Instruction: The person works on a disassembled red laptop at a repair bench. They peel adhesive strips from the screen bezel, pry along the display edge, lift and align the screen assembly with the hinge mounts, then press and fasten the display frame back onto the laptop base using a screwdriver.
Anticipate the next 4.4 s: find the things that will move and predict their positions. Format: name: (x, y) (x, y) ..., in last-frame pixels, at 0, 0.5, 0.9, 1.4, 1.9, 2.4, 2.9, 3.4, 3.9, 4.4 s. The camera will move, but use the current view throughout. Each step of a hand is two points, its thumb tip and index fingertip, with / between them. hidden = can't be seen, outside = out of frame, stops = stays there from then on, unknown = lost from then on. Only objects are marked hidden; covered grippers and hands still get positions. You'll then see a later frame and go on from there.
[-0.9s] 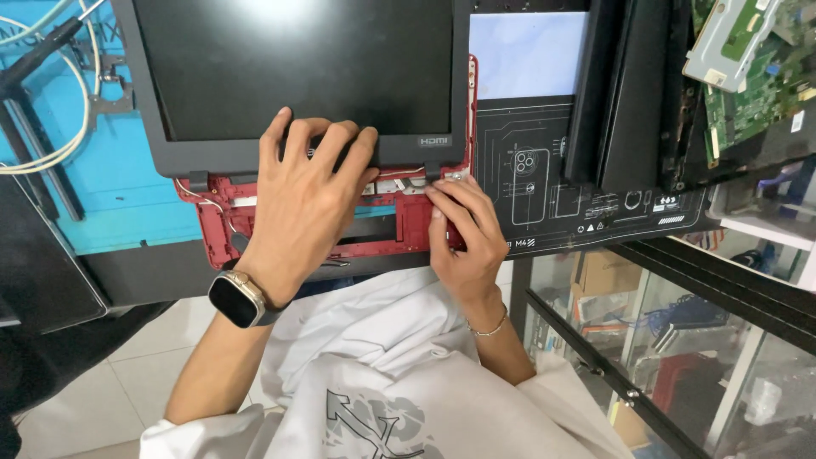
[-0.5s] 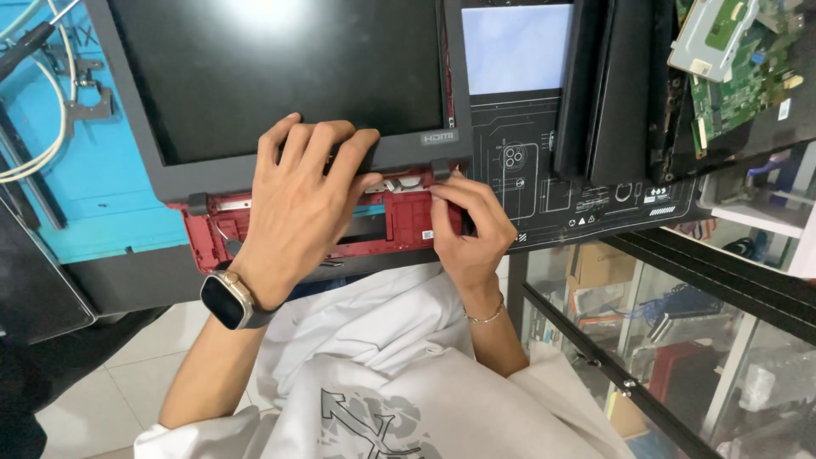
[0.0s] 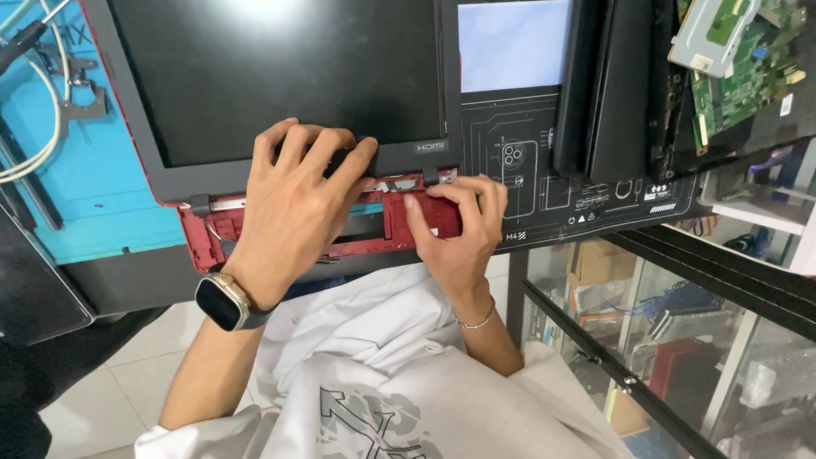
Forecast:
left hand: (366, 181)/(369, 142) (359, 185)/(364, 146) (359, 186)/(363, 144) (362, 190)/(376, 146) (398, 185)/(412, 149) (361, 197)/(390, 167) (374, 208)/(395, 178) (373, 208)/(379, 190) (373, 228)/(383, 196) (370, 225)/(387, 189)
right hand: (415, 196)/(434, 194) (422, 195)/(432, 173) (422, 193)/(437, 185) (429, 184)/(435, 183) (456, 188)/(449, 188) (440, 178)/(432, 184) (420, 184)/(426, 181) (422, 181)/(426, 182) (399, 182)/(420, 181) (410, 190)/(427, 184)

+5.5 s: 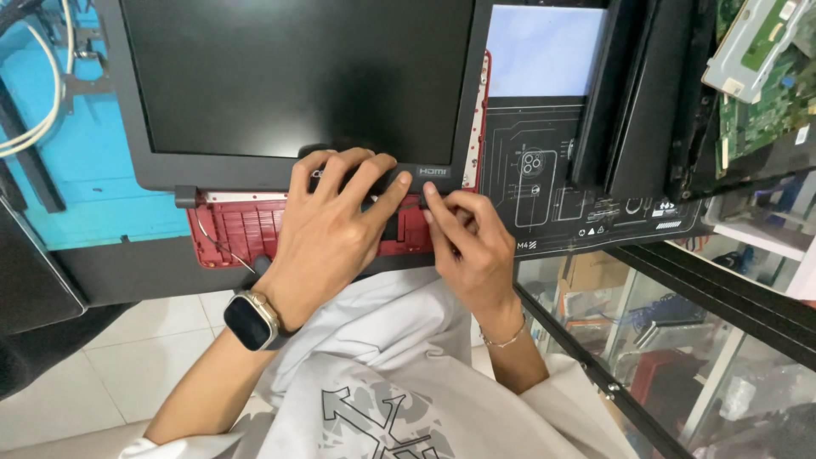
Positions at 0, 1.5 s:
left hand: (380, 212)/(402, 174) (181, 159)/(100, 86)
right hand: (429, 209)/(428, 182) (458, 175)/(470, 139)

